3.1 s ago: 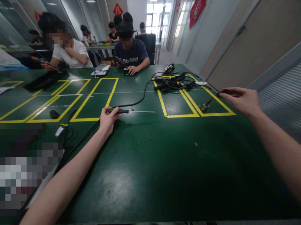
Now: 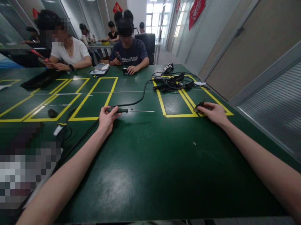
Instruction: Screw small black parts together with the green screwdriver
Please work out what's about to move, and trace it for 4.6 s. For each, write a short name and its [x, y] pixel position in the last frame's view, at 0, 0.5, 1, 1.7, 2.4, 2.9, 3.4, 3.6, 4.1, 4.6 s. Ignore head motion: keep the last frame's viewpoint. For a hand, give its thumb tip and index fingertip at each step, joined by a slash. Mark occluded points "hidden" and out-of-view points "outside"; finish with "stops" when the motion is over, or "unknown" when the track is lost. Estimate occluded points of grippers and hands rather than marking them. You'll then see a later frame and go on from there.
green-handled screwdriver: [125, 111] [125, 108] [116, 98] [117, 100] [126, 103] [129, 106] [133, 109] [138, 107] [144, 105] [145, 105]
small black part with round base: [199, 109] [167, 123] [155, 134] stops
left hand: [118, 107]/[109, 108] [115, 105]/[107, 105] [104, 89]/[95, 89] [112, 87]/[95, 69] [127, 98]/[108, 72] [132, 102]/[118, 76] [137, 108]/[125, 77] [142, 107]/[133, 70] [146, 106]/[142, 62] [149, 100]/[143, 70]
right hand: [196, 108]/[196, 107] [166, 126]/[163, 124] [154, 141]/[148, 134] [151, 141]/[148, 135] [151, 141]/[148, 136] [151, 141]/[148, 136] [151, 141]/[148, 137] [151, 141]/[148, 136] [151, 140]/[148, 136] [150, 142]/[148, 134]

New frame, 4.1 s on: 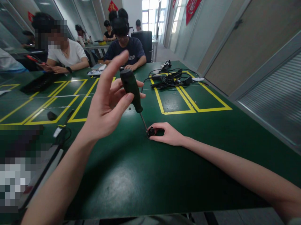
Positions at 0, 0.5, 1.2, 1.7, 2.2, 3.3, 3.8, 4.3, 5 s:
left hand: [139, 104]/[132, 60] [142, 98]/[133, 68] [144, 94]/[135, 75] [142, 96]/[137, 70] [142, 93]/[128, 80] [140, 92]/[137, 74] [140, 91]/[138, 69] [145, 97]/[139, 70] [141, 96]/[141, 64]

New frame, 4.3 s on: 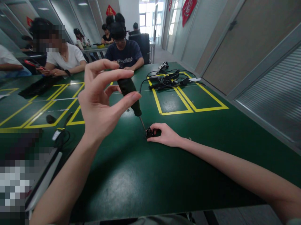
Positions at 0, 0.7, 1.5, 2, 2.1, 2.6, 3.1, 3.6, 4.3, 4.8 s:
green-handled screwdriver: [135, 106] [135, 105] [136, 104] [136, 104] [136, 104] [103, 91] [108, 96] [124, 102] [127, 103] [133, 104]
left hand: [140, 99]/[133, 74] [136, 98]/[135, 69] [140, 101]/[134, 66] [139, 98]/[133, 74] [138, 96]/[131, 73] [96, 85]/[71, 53] [102, 90]/[81, 58] [121, 99]/[105, 71] [122, 97]/[107, 73] [130, 96]/[121, 76]

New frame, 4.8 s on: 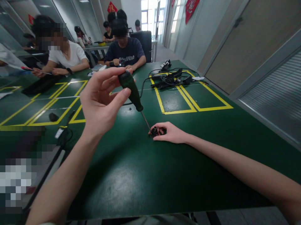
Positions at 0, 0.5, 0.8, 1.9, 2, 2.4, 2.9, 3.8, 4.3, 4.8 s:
green-handled screwdriver: [137, 103] [143, 100] [141, 102] stops
left hand: [134, 94]/[125, 74] [145, 90]/[143, 67] [143, 92]/[140, 69] [140, 90]/[136, 67] [141, 91]/[135, 68] [143, 93]/[135, 70] [140, 89]/[133, 69] [133, 84]/[125, 71] [138, 88]/[131, 68] [140, 89]/[131, 69]

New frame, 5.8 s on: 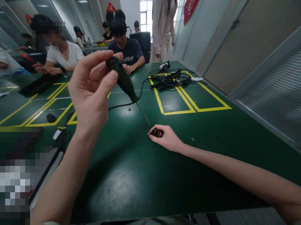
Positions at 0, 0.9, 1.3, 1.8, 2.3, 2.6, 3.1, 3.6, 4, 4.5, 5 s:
green-handled screwdriver: [130, 92] [119, 93] [122, 96] [130, 100] [134, 102] [135, 102] [138, 104] [143, 104] [158, 102] [151, 101] [154, 101]
left hand: [127, 84]/[114, 56] [110, 83]/[94, 56] [114, 85]/[101, 62] [123, 92]/[110, 64] [126, 88]/[118, 70] [127, 89]/[119, 71] [131, 91]/[125, 73] [143, 92]/[135, 73] [165, 87]/[154, 69] [155, 80]/[149, 68] [161, 83]/[157, 64]
right hand: [149, 136]/[149, 137] [156, 142]/[152, 136] [158, 145]/[152, 137] [155, 144]/[154, 138] [155, 142]/[152, 137] stops

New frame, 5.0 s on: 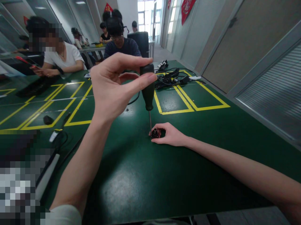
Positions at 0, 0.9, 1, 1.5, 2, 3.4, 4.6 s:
left hand: [155, 82]/[149, 62] [157, 85]/[149, 63] [156, 81]/[150, 62] [151, 70]/[152, 64] [151, 77]/[157, 59] [147, 84]/[153, 58] [151, 96]/[152, 62]

